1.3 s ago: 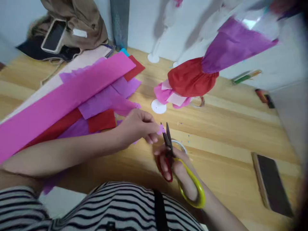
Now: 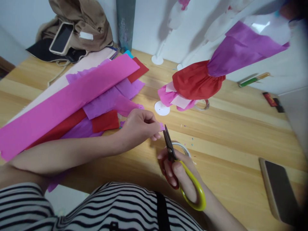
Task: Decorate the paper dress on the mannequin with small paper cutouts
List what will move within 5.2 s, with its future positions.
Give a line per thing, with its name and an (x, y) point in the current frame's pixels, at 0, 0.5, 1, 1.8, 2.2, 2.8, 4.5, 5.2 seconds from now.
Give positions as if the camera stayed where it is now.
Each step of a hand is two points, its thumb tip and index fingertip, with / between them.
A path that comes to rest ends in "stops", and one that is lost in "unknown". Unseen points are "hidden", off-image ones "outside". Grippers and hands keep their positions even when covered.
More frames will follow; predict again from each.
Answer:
red and yellow scissors: (174, 161) (174, 161) (181, 157) (179, 160) stops
purple paper flower cutout: (161, 127) (161, 126) (167, 134) (170, 138) stops
left hand: (160, 128)/(161, 133) (160, 127)/(161, 131) (172, 134)/(166, 140) (174, 138)/(167, 146) (170, 140)/(167, 146) stops

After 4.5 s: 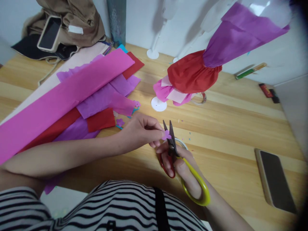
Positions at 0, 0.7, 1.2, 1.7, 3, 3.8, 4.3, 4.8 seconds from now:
red and yellow scissors: (176, 157) (177, 155) (202, 147) (199, 137) (220, 144) stops
purple paper flower cutout: (167, 135) (166, 135) (165, 134) (165, 135) hidden (167, 132) (166, 132) (159, 133)
left hand: (166, 136)/(164, 142) (166, 135)/(162, 142) (167, 134)/(165, 139) (166, 134)/(164, 140) (177, 118)/(163, 133) (169, 132)/(163, 136) (167, 130)/(163, 136) (129, 112)/(130, 118)
right hand: (176, 160)/(155, 153) (177, 156)/(158, 153) (180, 150)/(186, 141) (189, 140)/(189, 123) unknown

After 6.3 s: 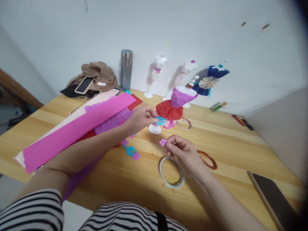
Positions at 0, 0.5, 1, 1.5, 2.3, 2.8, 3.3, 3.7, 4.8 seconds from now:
purple paper flower cutout: (163, 142) (159, 139) (161, 133) (170, 130) (157, 147) (163, 147) stops
white tape roll: (171, 172) (171, 172) (171, 172) (171, 172) (171, 172) (171, 172) (171, 172) (172, 173) (179, 167)
blue paper leaf cutout: (160, 121) (160, 118) (157, 117) (160, 127) (141, 140) stops
left hand: (159, 121)/(154, 119) (160, 119)/(150, 118) (159, 118)/(150, 117) (159, 129)/(158, 127) (139, 134)/(145, 132) (151, 156)/(150, 162) unknown
right hand: (164, 142)/(165, 147) (160, 139)/(161, 143) (160, 133)/(163, 138) (170, 131)/(172, 137) (160, 148)/(162, 152) (168, 151)/(166, 152) (170, 150)/(169, 148) (172, 158)/(173, 161) (173, 157)/(178, 160)

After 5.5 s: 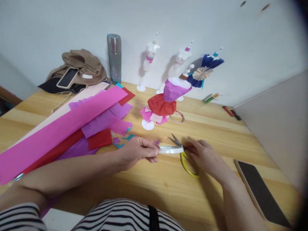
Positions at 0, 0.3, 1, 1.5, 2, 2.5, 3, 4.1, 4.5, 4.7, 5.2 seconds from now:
red and yellow scissors: (183, 148) (185, 149) (199, 187) (182, 191) (179, 184) (180, 188) (170, 176) (168, 172) stops
white tape roll: (171, 150) (168, 147) (166, 149) (169, 149) (170, 149) (167, 146) (171, 154) (178, 145) (175, 148) stops
small piece of white tape: hidden hidden hidden hidden hidden hidden hidden (154, 145) (152, 147) (155, 149) (156, 151)
left hand: (164, 154)/(158, 155) (163, 149)/(158, 151) (165, 152)/(159, 154) (166, 152)/(159, 154) (168, 157)/(161, 160) (163, 154)/(160, 158) (165, 168)/(162, 171) (160, 146)/(155, 148) (154, 148)/(152, 150) (156, 149)/(154, 152) (156, 152)/(156, 155)
right hand: (188, 149)/(184, 140) (186, 154)/(186, 146) (202, 184)/(176, 181) (191, 200)/(166, 189) (187, 194)/(167, 185) (170, 194)/(165, 184) (189, 183)/(177, 171) (188, 155)/(179, 146) (160, 141)/(157, 143) (155, 148)/(154, 146) (160, 151)/(160, 157)

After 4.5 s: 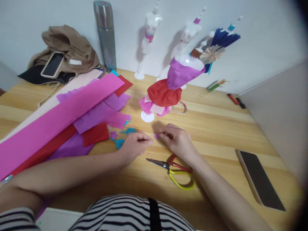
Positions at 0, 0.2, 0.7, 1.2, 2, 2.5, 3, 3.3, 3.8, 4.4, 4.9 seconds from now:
blue paper leaf cutout: (130, 131) (130, 131) (130, 131) (130, 131) (151, 139) (155, 136) (155, 133) (156, 131) (157, 133) (155, 137) (151, 139)
small piece of white tape: (152, 141) (156, 144) (156, 146) (165, 142) (168, 139) (165, 132) (163, 137) (160, 136) (163, 134) (166, 135) (166, 132)
left hand: (154, 142)/(152, 145) (156, 144)/(154, 146) (156, 146)/(156, 149) (128, 127)/(132, 126) (143, 137)/(142, 139) (147, 133)/(157, 124) (148, 132)/(160, 131) (149, 131)/(159, 129) (156, 131)/(160, 129) (162, 145)/(157, 137) (152, 141)/(151, 140)
right hand: (161, 134)/(158, 136) (155, 143)/(154, 139) (161, 146)/(161, 153) (167, 142)/(173, 147) (167, 138)/(172, 142) (164, 133)/(170, 137) (161, 134)/(170, 141) (159, 135)/(165, 141) (160, 133)/(167, 139) (163, 133)/(170, 139) (165, 132)/(173, 138)

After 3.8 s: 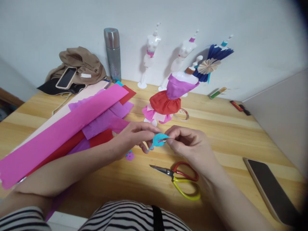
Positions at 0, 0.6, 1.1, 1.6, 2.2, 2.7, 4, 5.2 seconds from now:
red and yellow scissors: (174, 175) (174, 175) (174, 175) (174, 175) (174, 175) (174, 175) (190, 178) (177, 174)
blue paper leaf cutout: (160, 139) (158, 143) (154, 145) (143, 143) (138, 147) hidden hidden hidden
small piece of white tape: (165, 141) (168, 141) (168, 139) (165, 140) (146, 144) (153, 145) (158, 144) (161, 149)
left hand: (158, 137)/(162, 136) (165, 150)/(160, 143) (155, 147)/(155, 146) (137, 142)/(141, 140) (139, 144)/(138, 141) (150, 145)/(148, 150) (157, 146)/(152, 149) (161, 150)/(155, 155)
right hand: (162, 140)/(169, 145) (165, 139)/(171, 145) (167, 138)/(174, 144) (165, 138)/(170, 144) (146, 145)/(151, 146) (155, 145)/(157, 150) (190, 194)/(185, 166) (168, 173)/(169, 161)

